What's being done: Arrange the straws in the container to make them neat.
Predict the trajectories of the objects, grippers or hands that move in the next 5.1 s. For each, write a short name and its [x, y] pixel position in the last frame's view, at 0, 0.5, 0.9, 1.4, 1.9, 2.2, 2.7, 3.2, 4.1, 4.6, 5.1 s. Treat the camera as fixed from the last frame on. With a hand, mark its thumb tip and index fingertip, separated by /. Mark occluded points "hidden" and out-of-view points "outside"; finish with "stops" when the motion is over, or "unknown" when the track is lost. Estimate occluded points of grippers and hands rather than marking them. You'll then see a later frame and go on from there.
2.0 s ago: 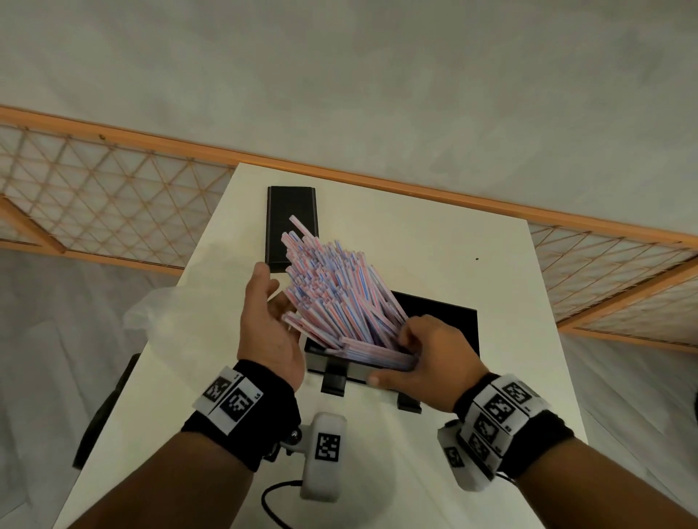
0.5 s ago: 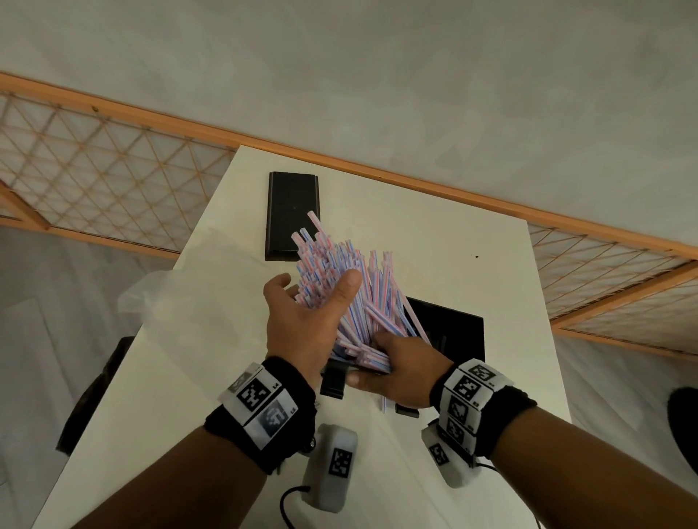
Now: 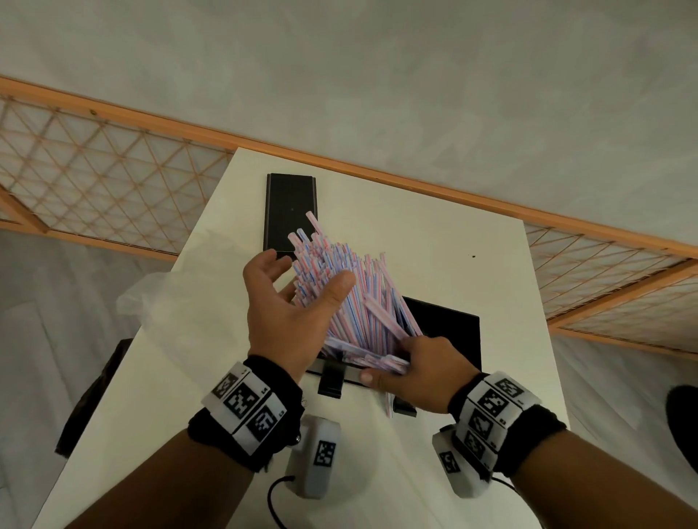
bundle of pink and blue striped straws: [349, 298] [345, 295] [356, 297] [364, 306] [354, 304] [351, 304] [347, 298] [347, 294] [350, 305] stops
left hand: [349, 280]/[282, 247] [365, 278]/[297, 227] [397, 294]/[334, 225] [380, 285]/[350, 236] [319, 260]/[277, 232] [328, 276]/[298, 266] [355, 281]/[308, 265] [366, 286]/[307, 263] [358, 289]/[311, 265] [352, 282]/[309, 267] [366, 280]/[323, 262]
right hand: [361, 378]/[403, 372] [346, 377]/[358, 341] [350, 368]/[361, 347] [348, 381]/[367, 356] [380, 394]/[390, 370] [374, 389]/[382, 367] [357, 384]/[358, 343] [372, 350]/[386, 339] [396, 382]/[420, 370] [374, 364]/[404, 367] [358, 383]/[373, 356]

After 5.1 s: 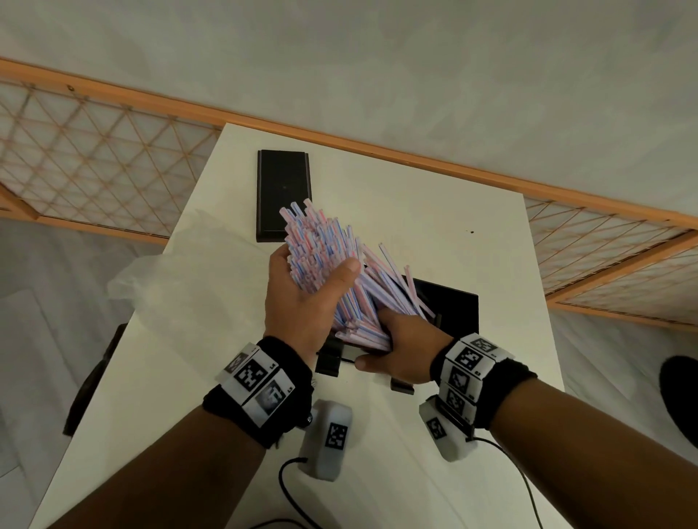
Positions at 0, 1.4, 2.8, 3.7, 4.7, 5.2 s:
bundle of pink and blue striped straws: [344, 278] [355, 276] [364, 276] [364, 280] [365, 281] [372, 283]
left hand: [359, 256]/[316, 239] [333, 253]/[300, 247] [351, 273]/[341, 312] [334, 267]/[329, 318] [341, 263]/[320, 314] [356, 266]/[316, 319]
right hand: [354, 360]/[370, 334] [350, 338]/[364, 335] [358, 344]/[374, 340] [347, 355]/[362, 340] [344, 358]/[356, 339] [370, 359]/[391, 341]

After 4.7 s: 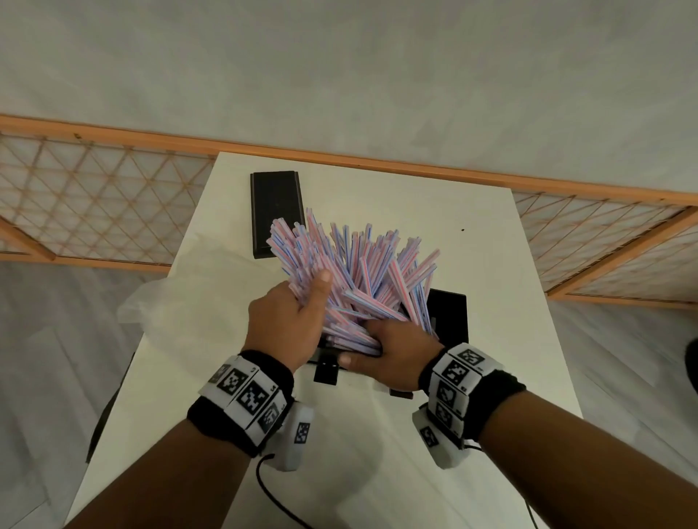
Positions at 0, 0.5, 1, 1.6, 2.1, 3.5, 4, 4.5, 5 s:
bundle of pink and blue striped straws: [349, 281] [353, 281] [344, 283] [342, 285] [338, 266] [360, 282] [345, 285] [346, 283] [345, 278]
left hand: [323, 266]/[310, 316] [335, 267]/[305, 321] [329, 271]/[310, 311] [322, 271]/[282, 279] [457, 290]/[446, 259] [362, 288]/[352, 262] [313, 249]/[307, 263] [306, 254]/[321, 273] [329, 267]/[320, 276]
right hand: [337, 357]/[350, 339] [361, 356]/[379, 336] [380, 344]/[402, 332] [392, 340]/[408, 336] [459, 292]/[457, 294] [385, 345]/[403, 344] [356, 365]/[370, 346] [341, 369]/[347, 322] [332, 352]/[352, 324]

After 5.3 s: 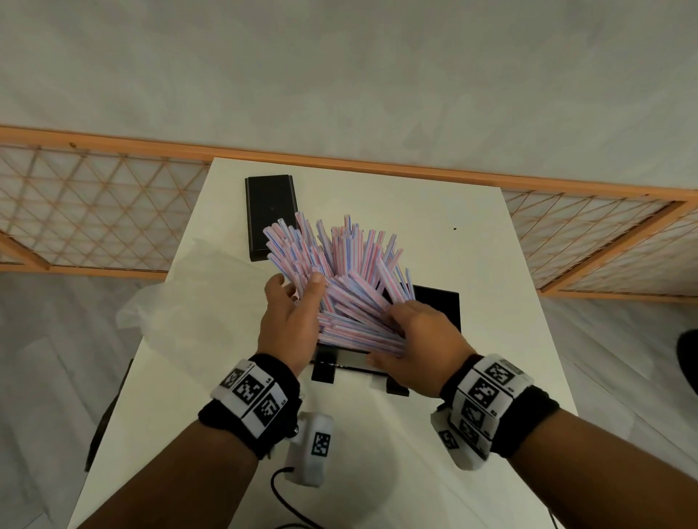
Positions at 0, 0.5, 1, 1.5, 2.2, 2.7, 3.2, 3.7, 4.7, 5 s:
bundle of pink and blue striped straws: [341, 284] [341, 283] [341, 282] [342, 281] [337, 286] [329, 287] [344, 297] [360, 308] [339, 282] [355, 285]
left hand: [321, 270]/[294, 270] [312, 267]/[285, 272] [316, 254]/[288, 267] [337, 266]/[300, 258] [307, 266]/[290, 268] [311, 265]/[301, 268] [335, 250]/[268, 216] [340, 243]/[323, 223] [369, 279]/[341, 236] [382, 282]/[359, 248]
right hand: [370, 358]/[385, 334] [353, 369]/[359, 342] [339, 375]/[350, 336] [332, 359]/[348, 326] [389, 342]/[410, 320] [358, 327]/[374, 312] [417, 326]/[439, 321] [442, 276]/[442, 286] [341, 335]/[365, 297] [338, 327]/[363, 274]

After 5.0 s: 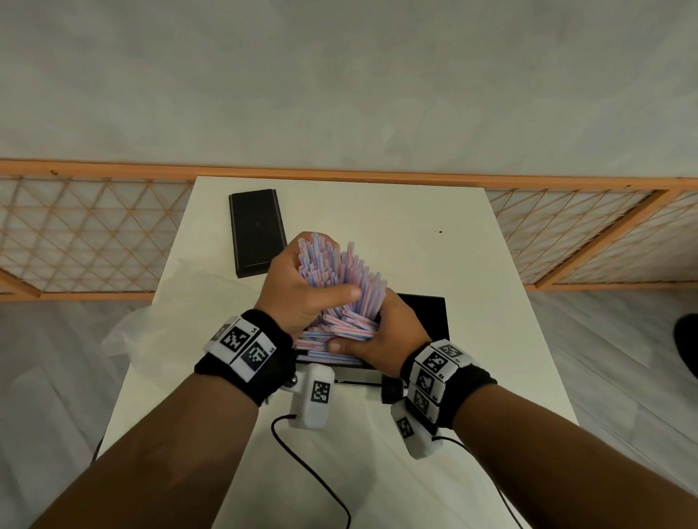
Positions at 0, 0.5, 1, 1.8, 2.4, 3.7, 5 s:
bundle of pink and blue striped straws: [336, 299] [314, 300] [320, 300] stops
left hand: [361, 295]/[337, 262] [245, 252]/[243, 252] [314, 285]/[301, 298] [297, 341]/[296, 335] [273, 270]/[277, 287] [273, 274]/[274, 291] [261, 274]/[275, 288]
right hand: [321, 342]/[345, 287] [337, 346]/[361, 318] [371, 312]/[361, 295] [347, 373]/[368, 353] [315, 372]/[328, 349] [343, 384]/[356, 361] [347, 377]/[364, 355]

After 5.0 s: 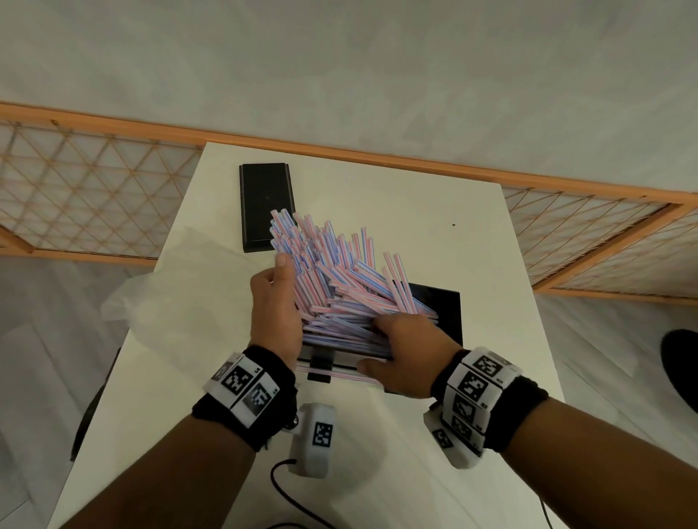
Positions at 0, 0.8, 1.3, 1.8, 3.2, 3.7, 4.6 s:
bundle of pink and blue striped straws: [334, 286] [337, 286] [366, 279] [374, 302] [339, 289] [335, 286] [346, 284]
left hand: [278, 250]/[289, 266] [302, 312]/[290, 314] [351, 282]/[345, 291] [426, 217]/[401, 218] [320, 260]/[293, 253] [313, 254]/[292, 259] [358, 281]/[346, 253]
right hand: [356, 363]/[373, 343] [354, 360]/[367, 344] [347, 336]/[356, 321] [369, 285]/[401, 313] [362, 367]/[378, 352] [341, 371]/[353, 346] [352, 356]/[361, 326]

